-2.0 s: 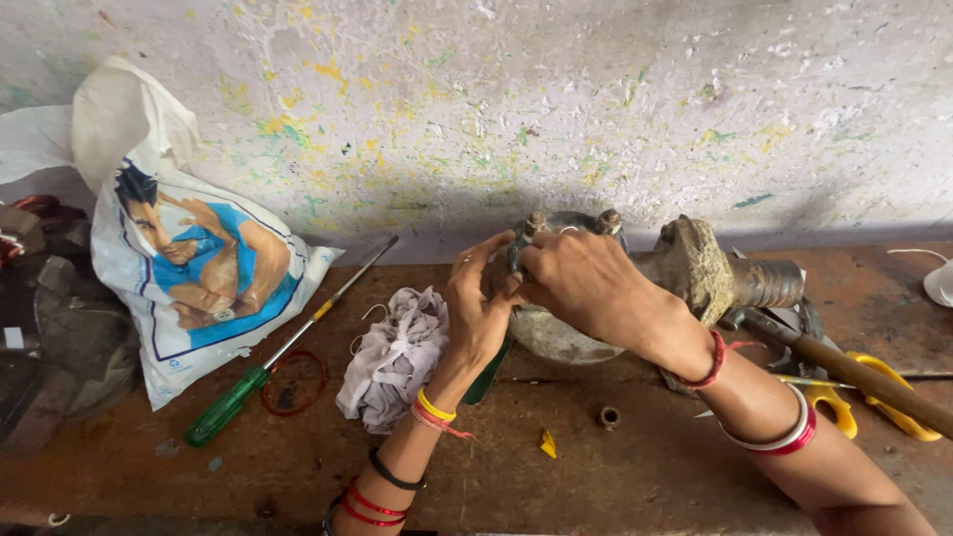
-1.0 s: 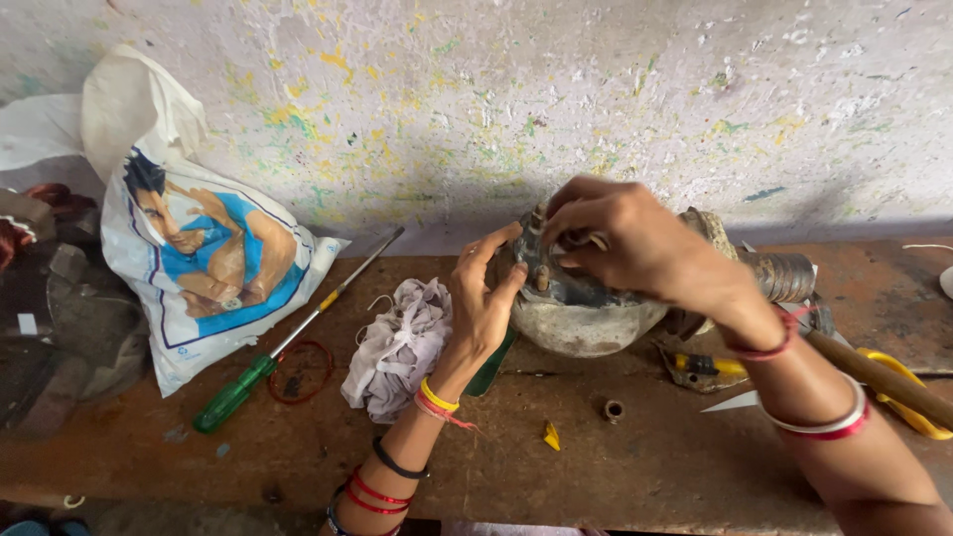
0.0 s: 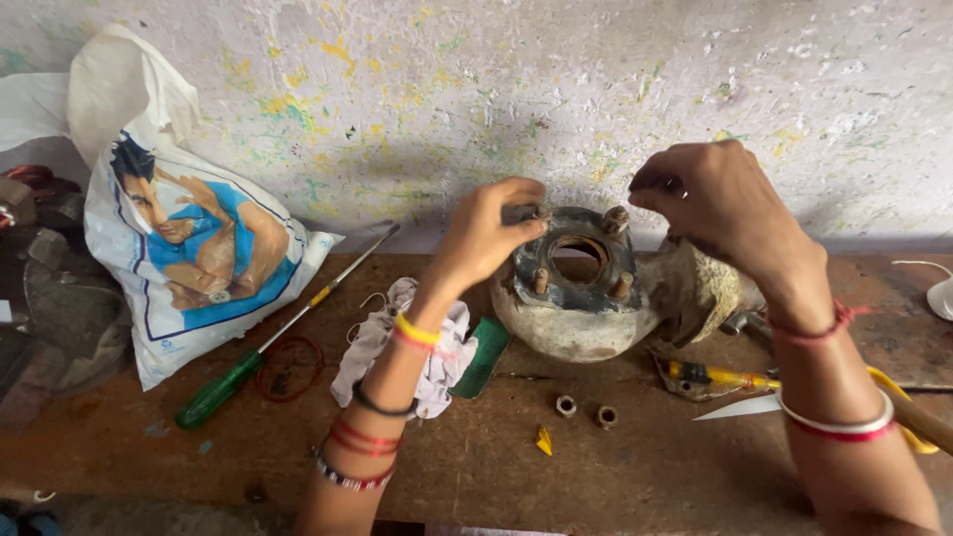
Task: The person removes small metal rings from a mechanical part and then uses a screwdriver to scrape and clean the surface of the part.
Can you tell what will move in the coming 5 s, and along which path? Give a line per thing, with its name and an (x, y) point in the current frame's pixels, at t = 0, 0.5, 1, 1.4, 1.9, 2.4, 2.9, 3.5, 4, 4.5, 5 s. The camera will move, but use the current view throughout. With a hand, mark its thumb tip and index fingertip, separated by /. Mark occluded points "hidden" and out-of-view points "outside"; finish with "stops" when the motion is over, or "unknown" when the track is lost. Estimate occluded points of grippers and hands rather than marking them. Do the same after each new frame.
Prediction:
left hand: (546, 226)/(544, 188) (548, 228)/(541, 196) (561, 230)/(536, 193) (565, 232)/(531, 204) (562, 217)/(548, 168) (549, 225)/(533, 184) (545, 233)/(527, 202) (559, 224)/(570, 179) (546, 221)/(569, 186) (553, 222)/(569, 194) (558, 221)/(559, 189)
right hand: (628, 191)/(627, 187) (598, 214)/(639, 218) (602, 221)/(625, 218) (601, 223)/(622, 218) (602, 222)/(626, 217) stops

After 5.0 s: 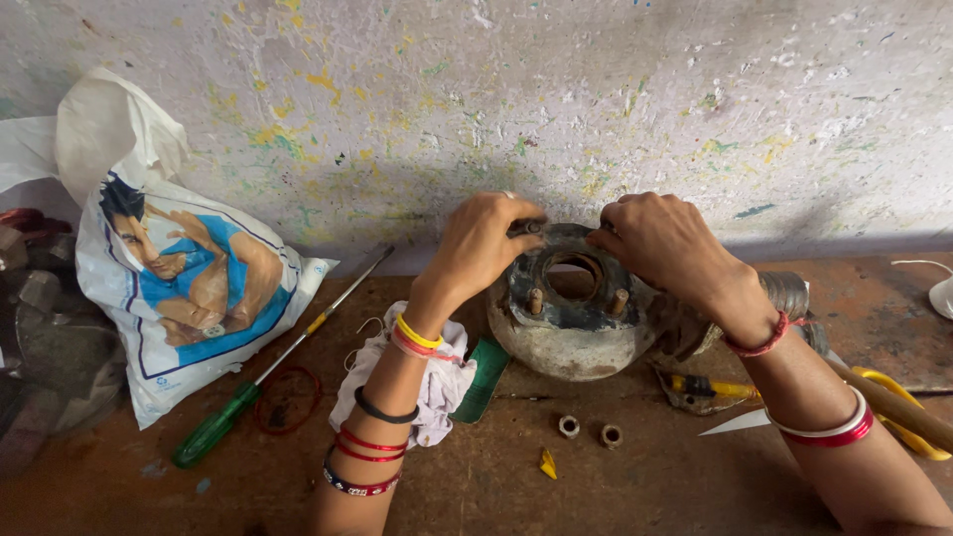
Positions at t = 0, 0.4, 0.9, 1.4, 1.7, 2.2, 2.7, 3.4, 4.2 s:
left hand: (547, 241)/(547, 209) (549, 243)/(545, 211) (551, 241)/(537, 214) (548, 248)/(552, 216) (549, 248)/(511, 221) (540, 255)/(529, 217) (563, 244)/(530, 207) (532, 241)/(548, 184) (550, 247)/(537, 202)
right hand: (592, 235)/(622, 237) (594, 233)/(622, 235) (595, 235)/(622, 234) (602, 236)/(622, 238) (601, 231)/(623, 235) (624, 264)/(613, 226) (611, 250)/(606, 240) (604, 240)/(576, 215) (604, 244)/(591, 217)

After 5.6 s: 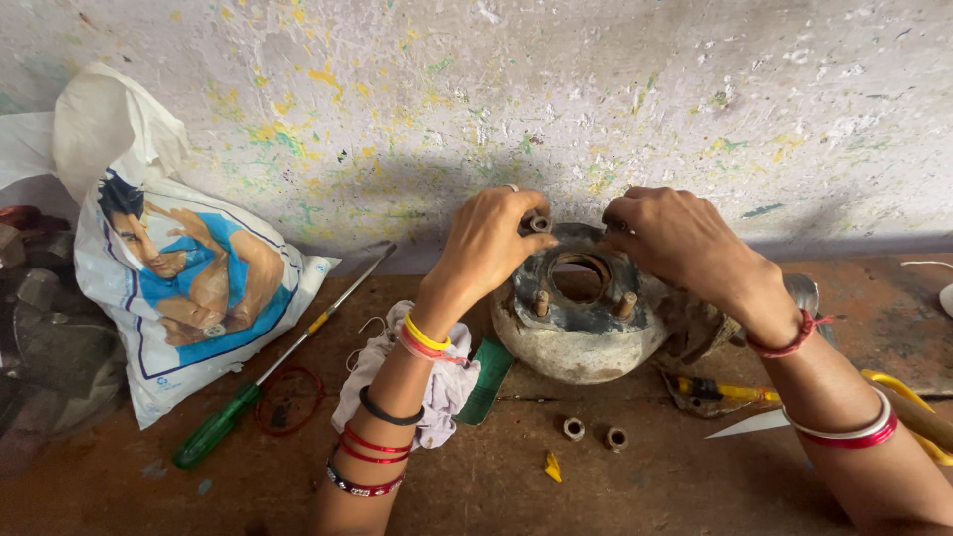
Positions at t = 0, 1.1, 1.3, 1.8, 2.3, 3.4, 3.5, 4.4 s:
left hand: (549, 244)/(540, 211) (554, 243)/(552, 214) (558, 244)/(565, 206) (553, 242)/(545, 212) stops
right hand: (613, 245)/(613, 228) (611, 244)/(599, 228) (612, 244)/(610, 229) (608, 245)/(599, 222) (610, 240)/(601, 221) (612, 241)/(607, 222) (614, 242)/(595, 223) (618, 241)/(598, 221)

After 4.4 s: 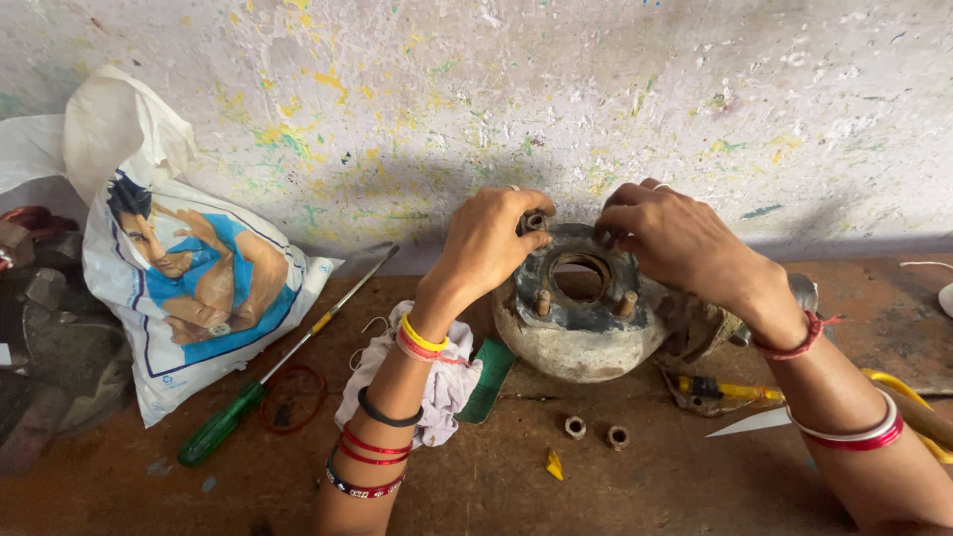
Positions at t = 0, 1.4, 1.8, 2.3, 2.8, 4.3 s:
small metal ring nut: (533, 222) (536, 225) (538, 225) (536, 226) (538, 226) (627, 411)
small metal ring nut: (614, 232) (622, 222) (617, 231) (619, 229) (621, 233) (651, 417)
left hand: (548, 238)/(547, 210) (550, 242)/(548, 214) (552, 242)/(550, 214) (550, 242)/(548, 216) (551, 243)/(549, 216) (615, 448)/(616, 449)
right hand: (618, 240)/(598, 220) (609, 240)/(607, 214) (608, 239)/(602, 217) (612, 238)/(599, 221) (617, 239)/(601, 223) (649, 429)/(640, 410)

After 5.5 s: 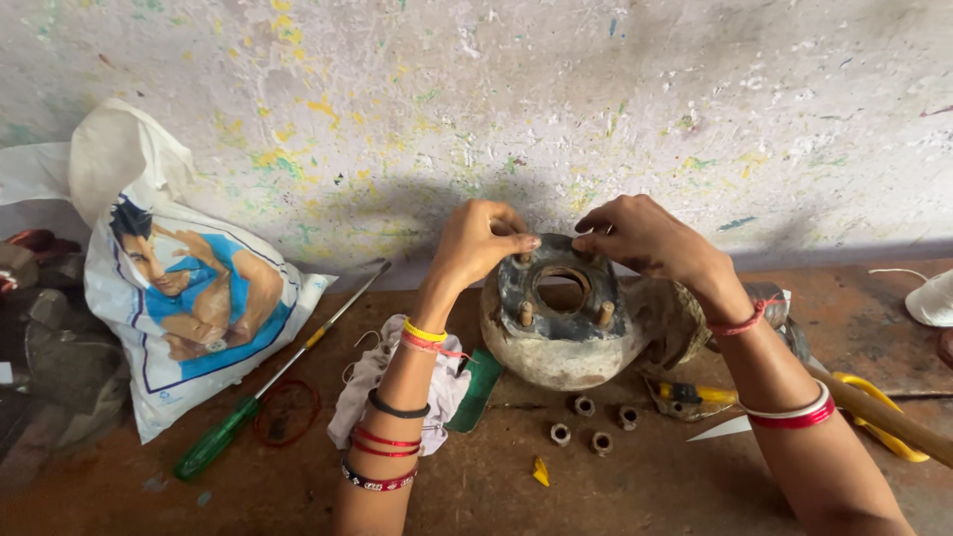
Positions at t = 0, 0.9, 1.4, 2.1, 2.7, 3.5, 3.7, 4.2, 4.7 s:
yellow-handled screwdriver: (719, 395) (719, 395) (719, 395) (719, 395) (719, 395) (716, 393) (718, 390) (802, 386) (702, 426)
left hand: (536, 242)/(523, 238) (529, 239)/(523, 259) (534, 234)/(532, 255) (529, 233)/(522, 252) (606, 310)/(567, 288) (589, 353)/(576, 307) (592, 341)/(572, 319) (573, 298)/(556, 321) (590, 313)/(569, 321)
right hand: (581, 242)/(580, 230) (584, 238)/(606, 246) (592, 235)/(601, 249) (593, 230)/(604, 240) (658, 260)/(660, 253) (701, 403)/(681, 377) (703, 402)/(686, 374) (833, 402)/(850, 398) (732, 475)/(755, 460)

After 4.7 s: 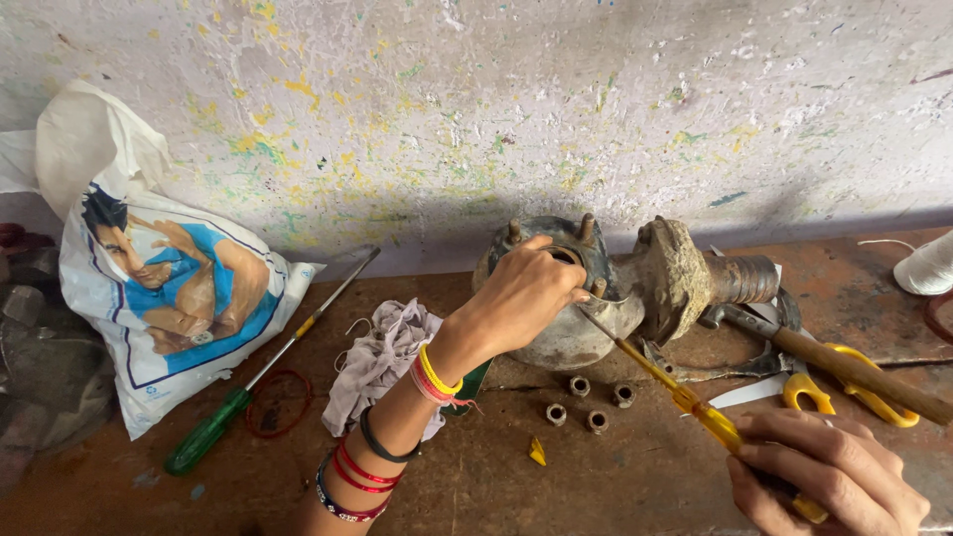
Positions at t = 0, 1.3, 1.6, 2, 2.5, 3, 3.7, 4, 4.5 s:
yellow-handled screwdriver: (700, 408) (628, 355) (631, 354) (643, 349) (648, 341) (635, 342) (648, 338) (634, 326) (619, 339)
left hand: (582, 296)/(561, 304) (533, 227)/(535, 225) stops
right hand: (729, 454)/(753, 438) (653, 422)/(642, 354) (663, 419)/(649, 353) (706, 414)/(671, 352) (740, 404)/(678, 341) (686, 404)/(651, 340) (710, 386)/(668, 326) (685, 367)/(650, 314) (667, 397)/(638, 344)

